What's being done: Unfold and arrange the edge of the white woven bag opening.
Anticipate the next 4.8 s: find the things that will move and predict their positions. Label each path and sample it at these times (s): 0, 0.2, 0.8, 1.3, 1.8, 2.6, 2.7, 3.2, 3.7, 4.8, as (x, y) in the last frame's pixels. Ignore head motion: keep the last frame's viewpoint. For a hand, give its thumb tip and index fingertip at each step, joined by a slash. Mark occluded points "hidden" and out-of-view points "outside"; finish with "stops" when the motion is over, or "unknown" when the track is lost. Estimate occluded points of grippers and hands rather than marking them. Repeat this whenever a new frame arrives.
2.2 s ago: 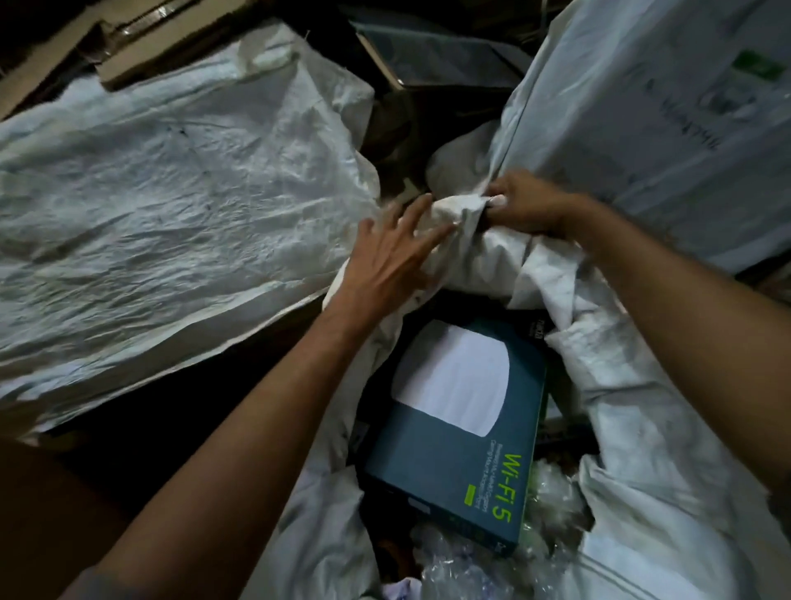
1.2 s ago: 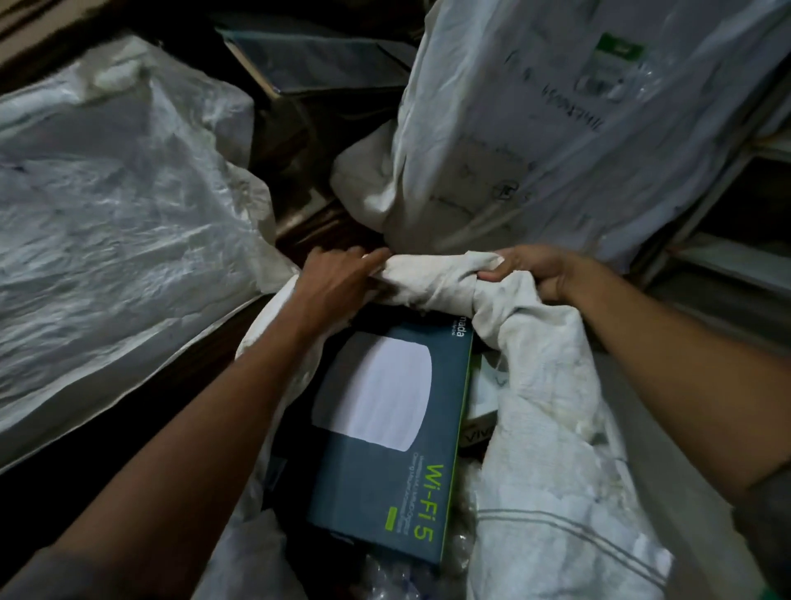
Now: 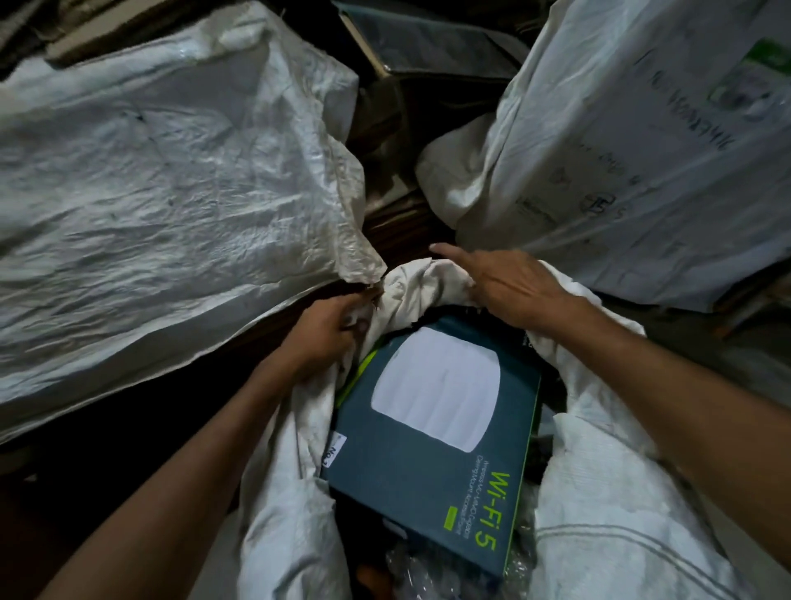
white woven sack with rolled rim: (581, 464) (572, 465) (580, 480) (574, 503) (565, 553) outside outside outside outside outside
left hand: (360, 331)/(377, 292) (360, 329)/(374, 292) (372, 368)/(376, 316) (317, 413)/(330, 348) (307, 429)/(297, 382) (263, 537)/(235, 509) (242, 543)/(237, 522) outside/(285, 599) outside outside/(632, 585)
right hand: (468, 284)/(436, 246) (455, 286)/(419, 261) (411, 313)/(402, 299) (404, 320)/(381, 292) (338, 341)/(337, 337) (265, 435)/(272, 420) (256, 454)/(257, 432) outside outside outside/(678, 571)

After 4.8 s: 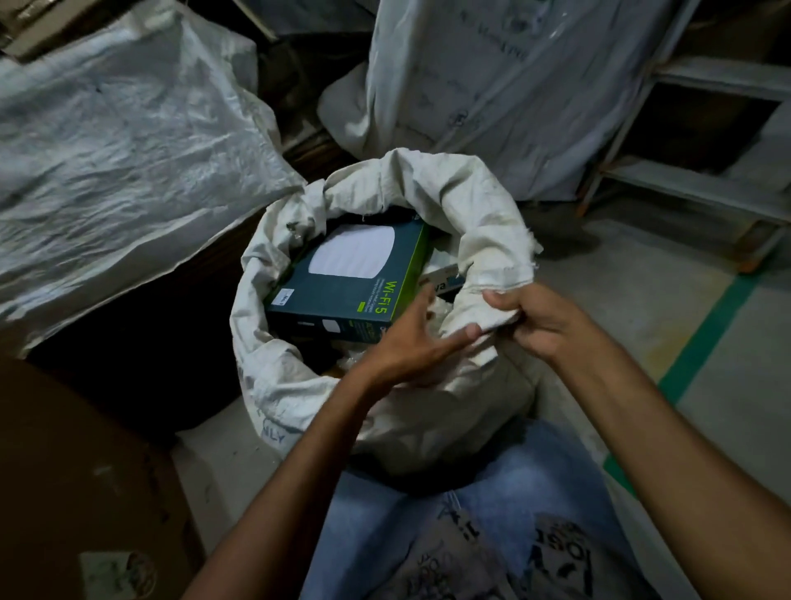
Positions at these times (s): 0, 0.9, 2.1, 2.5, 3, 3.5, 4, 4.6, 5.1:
white woven sack with rolled rim: (414, 396) (424, 393) (473, 312) (468, 308) (458, 306) (470, 290) (457, 287) (457, 287) (458, 300)
left hand: (483, 339)/(447, 295) (502, 318)/(493, 289) (437, 210)/(460, 184) (445, 185)/(442, 171) (398, 200)/(397, 178) (400, 172)/(379, 186) (361, 193)/(366, 170) (306, 226)/(326, 193) (300, 234)/(309, 207)
right hand: (478, 304)/(475, 289) (514, 239)/(517, 232) (487, 209)/(494, 194) (463, 216)/(465, 181) (436, 211)/(424, 171) (436, 186)/(433, 176) (410, 185)/(394, 165) (357, 206)/(349, 185) (338, 210)/(321, 185)

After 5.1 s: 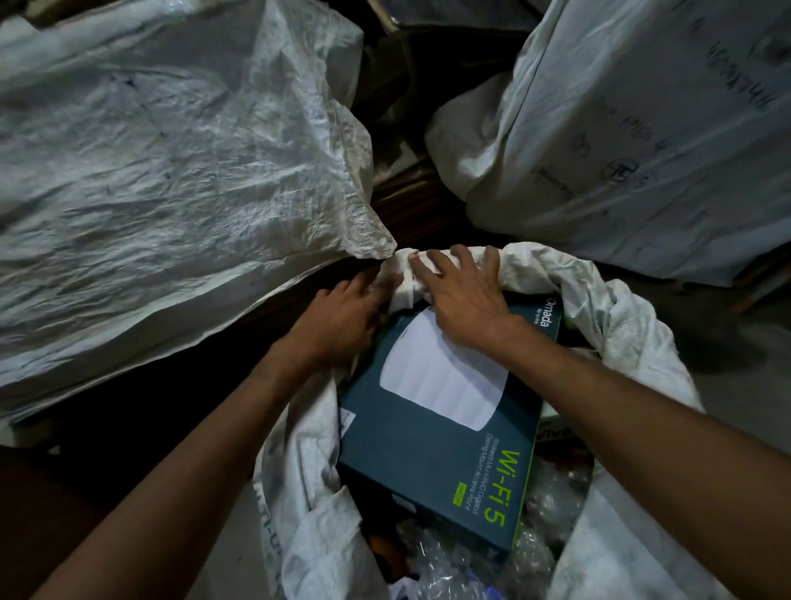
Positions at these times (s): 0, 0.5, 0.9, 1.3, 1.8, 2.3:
white woven sack with rolled rim: (612, 495) outside outside outside outside outside
left hand: (377, 313)/(396, 274) (325, 395)/(334, 349) (275, 416)/(288, 377) outside/(460, 567) outside outside
right hand: (435, 288)/(418, 246) (369, 409)/(362, 390) outside outside outside outside

